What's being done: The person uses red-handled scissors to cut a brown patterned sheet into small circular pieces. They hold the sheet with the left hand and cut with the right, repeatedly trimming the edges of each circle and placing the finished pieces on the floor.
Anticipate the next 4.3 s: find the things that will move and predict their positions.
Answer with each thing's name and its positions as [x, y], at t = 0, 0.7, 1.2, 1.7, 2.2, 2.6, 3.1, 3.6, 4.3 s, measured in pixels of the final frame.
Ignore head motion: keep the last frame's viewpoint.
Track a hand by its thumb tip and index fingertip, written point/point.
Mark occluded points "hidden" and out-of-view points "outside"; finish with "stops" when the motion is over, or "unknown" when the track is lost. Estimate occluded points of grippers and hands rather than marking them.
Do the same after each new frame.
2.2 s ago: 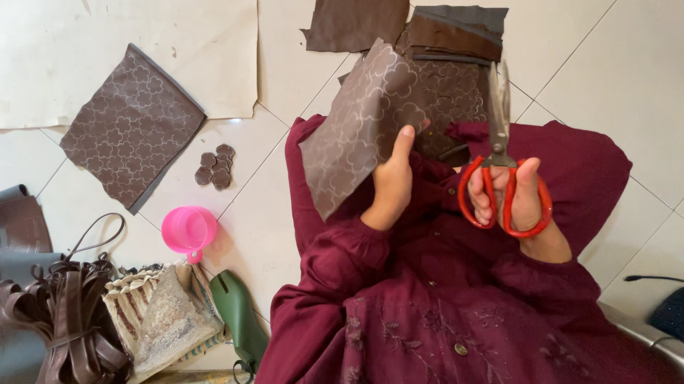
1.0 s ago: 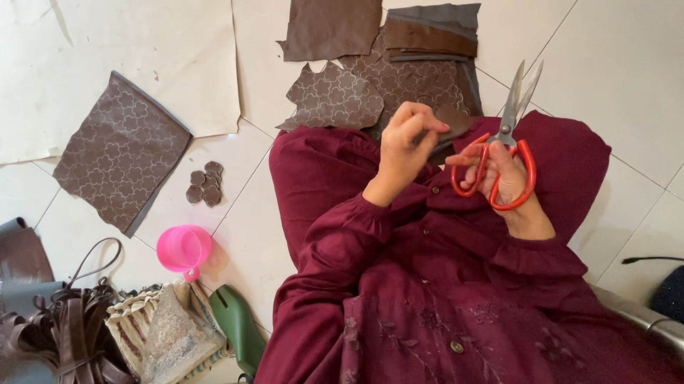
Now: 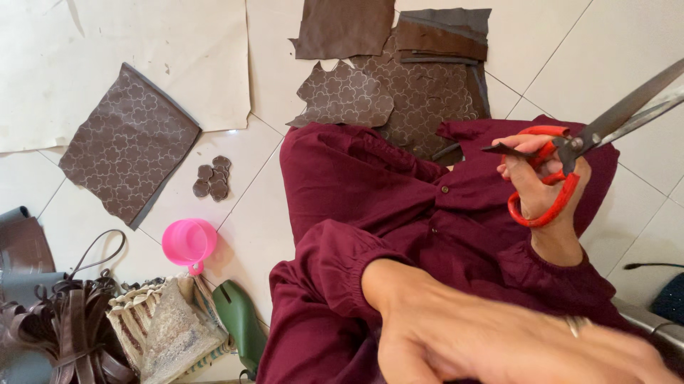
red-handled scissors: [572, 147] [570, 167] [525, 155] [473, 184] [474, 189] [475, 191] [475, 190] [483, 190] [486, 185]
small brown leather piece: [506, 150] [467, 155] [448, 154] [452, 157] [452, 164] [452, 166] [448, 168] [448, 167] [449, 161]
right hand: [512, 155]/[523, 152] [502, 176]/[512, 151] [493, 190]/[481, 157] [472, 227]/[443, 185] [480, 230]/[448, 206] [490, 232]/[451, 207] [500, 232]/[455, 208] [515, 232]/[476, 216] [516, 232]/[490, 216]

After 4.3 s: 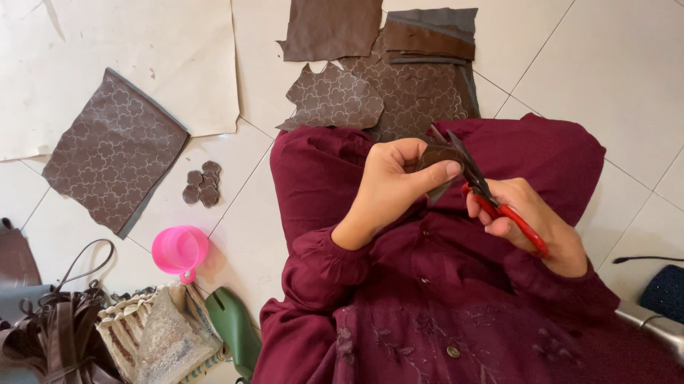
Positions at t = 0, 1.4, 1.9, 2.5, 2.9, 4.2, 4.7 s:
red-handled scissors: [477, 183] [474, 184] [471, 184] [499, 153] [518, 146] [463, 183] [467, 184]
small brown leather piece: [439, 161] [442, 162] [441, 162] [444, 174] [449, 165] [431, 153] [432, 155]
left hand: [452, 167]/[443, 174] [450, 158]/[443, 167] [448, 158]/[439, 170] [456, 180]/[460, 159] [463, 177]/[456, 149] [448, 161]/[435, 136] [451, 164]/[437, 137]
right hand: [508, 229]/[482, 214] [507, 226]/[470, 214] [504, 220]/[469, 220] [469, 182]/[474, 170] [475, 168]/[476, 162] [468, 224]/[439, 187] [481, 222]/[452, 205]

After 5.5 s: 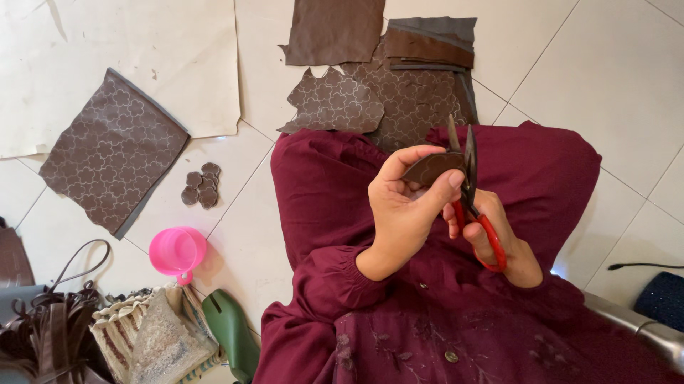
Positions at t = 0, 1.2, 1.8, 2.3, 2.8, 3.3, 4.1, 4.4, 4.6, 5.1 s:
red-handled scissors: [468, 192] [497, 175] [470, 192] [470, 191] [489, 186] [480, 193] stops
small brown leather piece: [436, 167] [437, 154] [438, 161] [440, 163] [441, 157] [444, 172] [450, 182] [449, 183] [449, 183] [444, 177]
left hand: [453, 176]/[440, 151] [443, 166]/[446, 157] [447, 168]/[444, 166] [450, 171]/[446, 166] [440, 163]/[447, 161] [449, 174]/[442, 177] [456, 185]/[446, 189] [456, 186]/[447, 187] [457, 188]/[447, 189] [452, 178]/[447, 179]
right hand: [480, 232]/[446, 214] [502, 211]/[472, 190] [483, 237]/[444, 187] [487, 235]/[456, 220] [493, 227]/[464, 196] [497, 240]/[464, 207] [514, 248]/[473, 222] [516, 248]/[478, 227] stops

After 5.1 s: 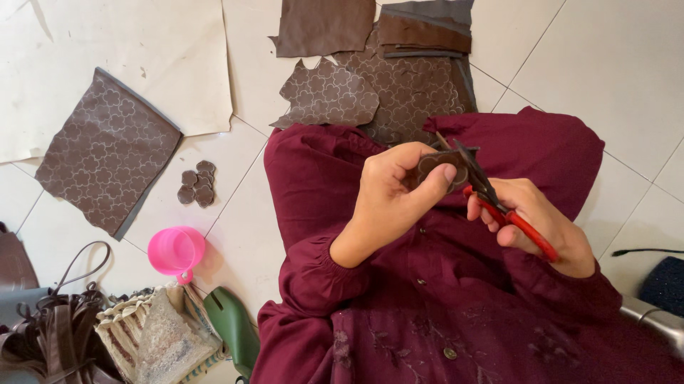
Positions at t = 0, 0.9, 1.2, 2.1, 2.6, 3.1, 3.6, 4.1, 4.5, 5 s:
red-handled scissors: [482, 188] [481, 185] [481, 182] [474, 180] [475, 174] [471, 175] [482, 172] [508, 148] [501, 128] [487, 154]
small brown leather piece: [441, 169] [441, 156] [439, 153] [442, 148] [437, 152] [438, 153] [435, 154] [437, 135] [460, 135] [426, 133]
left hand: [450, 169]/[445, 170] [455, 164]/[455, 165] [455, 163]/[453, 163] [455, 152]/[448, 161] [451, 156]/[439, 170] [453, 155]/[442, 167] [448, 158]/[433, 168] [446, 146]/[441, 147] [451, 141]/[465, 131] [427, 130]/[436, 106]
right hand: [516, 241]/[479, 217] [507, 230]/[473, 211] [507, 231]/[474, 208] [497, 219]/[462, 206] [500, 221]/[469, 202] [497, 218]/[465, 208] [514, 215]/[492, 205] [509, 180]/[487, 176] [465, 148]/[467, 132] [481, 171]/[460, 173]

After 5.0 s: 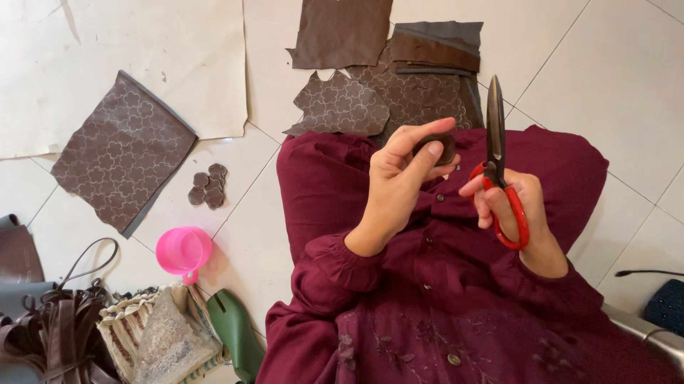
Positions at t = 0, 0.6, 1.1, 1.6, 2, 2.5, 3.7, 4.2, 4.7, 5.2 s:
red-handled scissors: [494, 171] [479, 188] [471, 191] [473, 191] [484, 170] [531, 166] [476, 161] [483, 126] [575, 125] [583, 100]
jagged brown flower-patterned sheet: [340, 106] [340, 106] [340, 106] [340, 106] [340, 106] [340, 106] [332, 111] [445, 133] [483, 153] [453, 150]
small brown leather piece: [435, 148] [437, 148] [442, 153] [443, 154] [379, 130] [188, 193] [196, 200] stops
left hand: [436, 146]/[445, 123] [448, 157]/[429, 107] [452, 162]/[429, 110] [453, 163]/[430, 110] [371, 125]/[372, 109] [183, 168]/[170, 181] [368, 113]/[364, 99] [447, 167]/[460, 143] [395, 149]/[388, 122] [418, 175]/[427, 163]
right hand: [487, 188]/[466, 189] [482, 218]/[455, 204] [476, 221]/[452, 213] [485, 219]/[461, 221] [472, 192]/[476, 194] [517, 180]/[515, 189] [467, 175]/[454, 180] [474, 135]/[460, 139] [543, 158]/[521, 138] [569, 120]/[548, 121]

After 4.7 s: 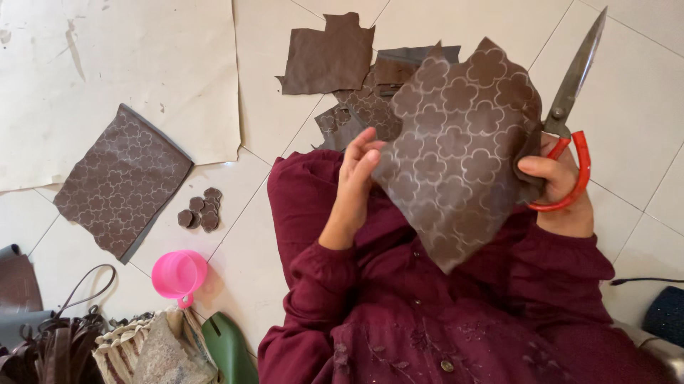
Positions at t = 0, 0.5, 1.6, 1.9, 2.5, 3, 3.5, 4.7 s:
red-handled scissors: [556, 126] [560, 101] [571, 144] [500, 190] [475, 218] [471, 220] [473, 216] [486, 214]
jagged brown flower-patterned sheet: [457, 149] [429, 149] [418, 118] [374, 130] [380, 135] [394, 151] [396, 152] [407, 162]
left hand: [381, 159]/[374, 133] [406, 183]/[415, 171] [410, 176]/[412, 184] [402, 176]/[407, 164] [425, 189]/[428, 192] [448, 212]/[452, 209] [450, 209]/[454, 210] [452, 218]/[450, 205]
right hand: [528, 160]/[505, 142] [548, 121]/[530, 124] [525, 152]/[527, 147] [482, 222]/[482, 201] [478, 252]/[455, 226] [480, 258]/[455, 232] [487, 255]/[455, 211] [506, 245]/[477, 227]

